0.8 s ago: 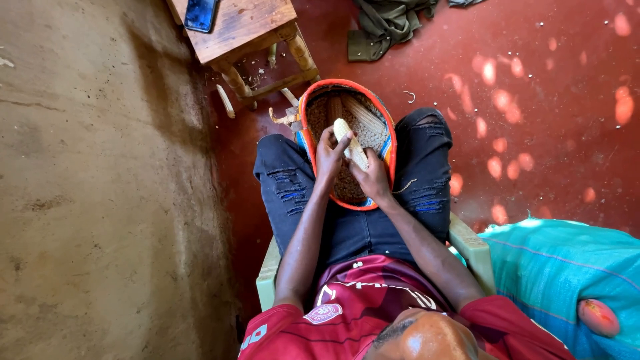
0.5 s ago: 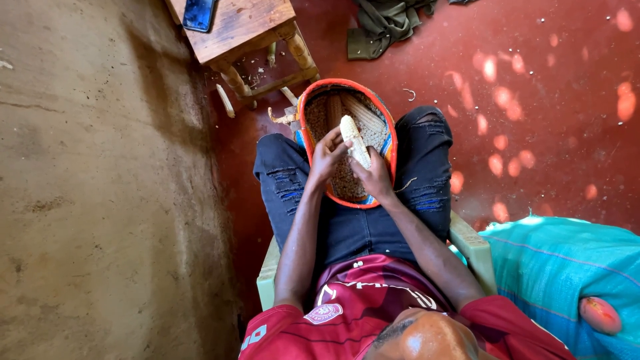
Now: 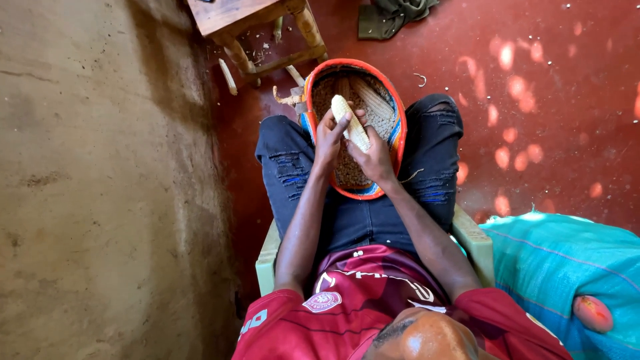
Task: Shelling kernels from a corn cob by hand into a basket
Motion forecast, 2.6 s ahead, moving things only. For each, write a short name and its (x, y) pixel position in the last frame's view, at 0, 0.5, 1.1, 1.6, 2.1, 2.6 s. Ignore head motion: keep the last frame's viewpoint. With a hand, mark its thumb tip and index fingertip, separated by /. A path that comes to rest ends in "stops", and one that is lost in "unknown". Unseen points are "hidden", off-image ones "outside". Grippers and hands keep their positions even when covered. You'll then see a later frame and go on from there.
left hand: (353, 115)/(351, 103) (359, 119)/(355, 101) (362, 119)/(361, 107) (364, 130)/(362, 108) (367, 123)/(367, 106) (367, 122)/(364, 108)
right hand: (348, 140)/(356, 137) (354, 139)/(365, 133) (352, 141)/(365, 135) (350, 155)/(354, 154) (348, 153)/(355, 143) (350, 152)/(356, 144)

